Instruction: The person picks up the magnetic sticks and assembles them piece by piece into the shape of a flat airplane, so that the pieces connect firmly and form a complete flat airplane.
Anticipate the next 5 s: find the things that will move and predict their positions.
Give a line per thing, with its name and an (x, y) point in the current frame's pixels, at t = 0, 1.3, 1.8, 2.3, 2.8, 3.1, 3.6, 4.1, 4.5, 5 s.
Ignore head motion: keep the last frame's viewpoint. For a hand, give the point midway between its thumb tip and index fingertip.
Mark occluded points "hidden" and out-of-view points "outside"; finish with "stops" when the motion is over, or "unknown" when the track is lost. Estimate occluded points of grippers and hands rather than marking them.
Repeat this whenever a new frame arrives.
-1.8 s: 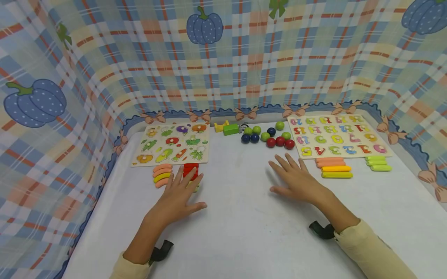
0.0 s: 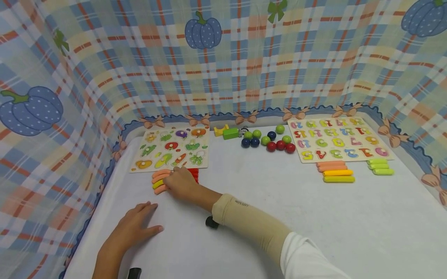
curved pink magnetic stick: (161, 189) (217, 165) (219, 169) stops
curved yellow magnetic stick: (159, 184) (159, 184) (159, 184) (159, 184) (158, 185) (157, 185) (155, 188) (158, 192) (189, 186) (226, 182)
left hand: (164, 215) (165, 215) (165, 216) (165, 215) (164, 215) (164, 215) (164, 214) (164, 215) (164, 216) (199, 216)
right hand: (168, 187) (222, 165) (223, 166) (188, 171) (168, 188) (168, 188) (165, 192) (164, 188) (199, 181) (232, 184)

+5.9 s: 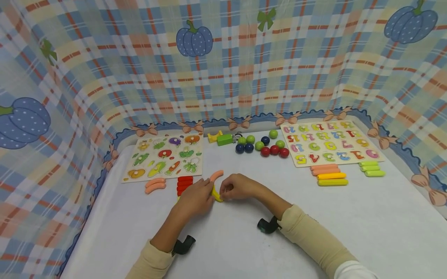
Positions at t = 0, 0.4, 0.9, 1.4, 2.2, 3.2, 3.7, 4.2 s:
left hand: (216, 190) (219, 194) (222, 207) (221, 208) (222, 209) (222, 209) (223, 209) (222, 218)
right hand: (224, 196) (222, 182) (216, 176) (223, 173) (220, 176) (216, 178) (220, 176) (219, 176)

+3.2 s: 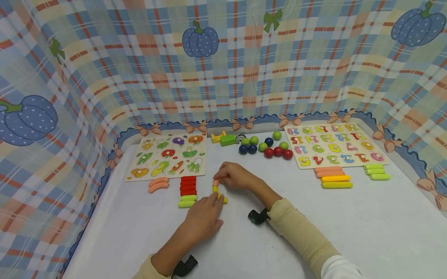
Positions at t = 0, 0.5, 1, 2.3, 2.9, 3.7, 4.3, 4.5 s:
short light green magnetic stick: (186, 205) (186, 205) (186, 205) (196, 200) (234, 175) stops
left hand: (225, 209) (226, 210) (225, 218) (220, 244) stops
right hand: (219, 179) (223, 177) (223, 177) (203, 199) (239, 175) (205, 191) (192, 202) (195, 206)

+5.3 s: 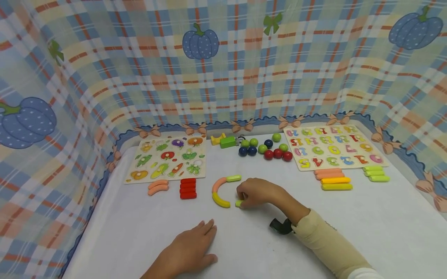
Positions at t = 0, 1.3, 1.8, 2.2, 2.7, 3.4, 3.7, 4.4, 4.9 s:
dark blue magnetic ball: (252, 151) (252, 151) (250, 155) (246, 176) stops
red magnetic ball: (269, 155) (269, 155) (269, 155) (269, 155) (269, 155) (271, 156) (271, 165) (251, 203) (251, 203)
left hand: (220, 244) (238, 185) (234, 180) (234, 179) (235, 179) (236, 182) (241, 205) (239, 207) (237, 207)
right hand: (242, 203) (254, 160) (249, 157) (244, 177) (259, 156) (269, 156) (267, 171) (254, 201) (255, 201)

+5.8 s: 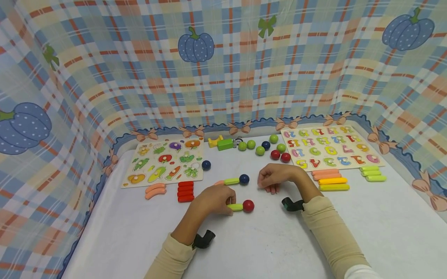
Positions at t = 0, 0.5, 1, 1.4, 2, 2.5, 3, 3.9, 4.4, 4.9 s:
short red magnetic stick: (185, 184) (185, 184) (185, 184) (183, 183) (210, 179) (243, 164) (241, 168) stops
left hand: (235, 210) (230, 226) (229, 236) (228, 236) unknown
right hand: (261, 186) (244, 173) (189, 180) (187, 186) (207, 176) (242, 158) (241, 162) (238, 161) (194, 181) (189, 190)

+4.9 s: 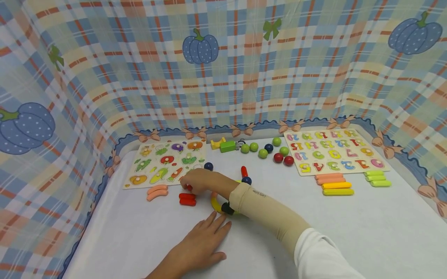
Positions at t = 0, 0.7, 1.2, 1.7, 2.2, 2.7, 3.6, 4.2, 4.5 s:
short red magnetic stick: (189, 188) (248, 187) (260, 224) (255, 225) stops
red magnetic ball: (288, 160) (288, 160) (288, 160) (288, 160) (289, 160) (272, 161) (245, 163) hidden hidden
right hand: (191, 192) (245, 177) (256, 209) (256, 203) (287, 157) (279, 171) (245, 158) (229, 157) (211, 169)

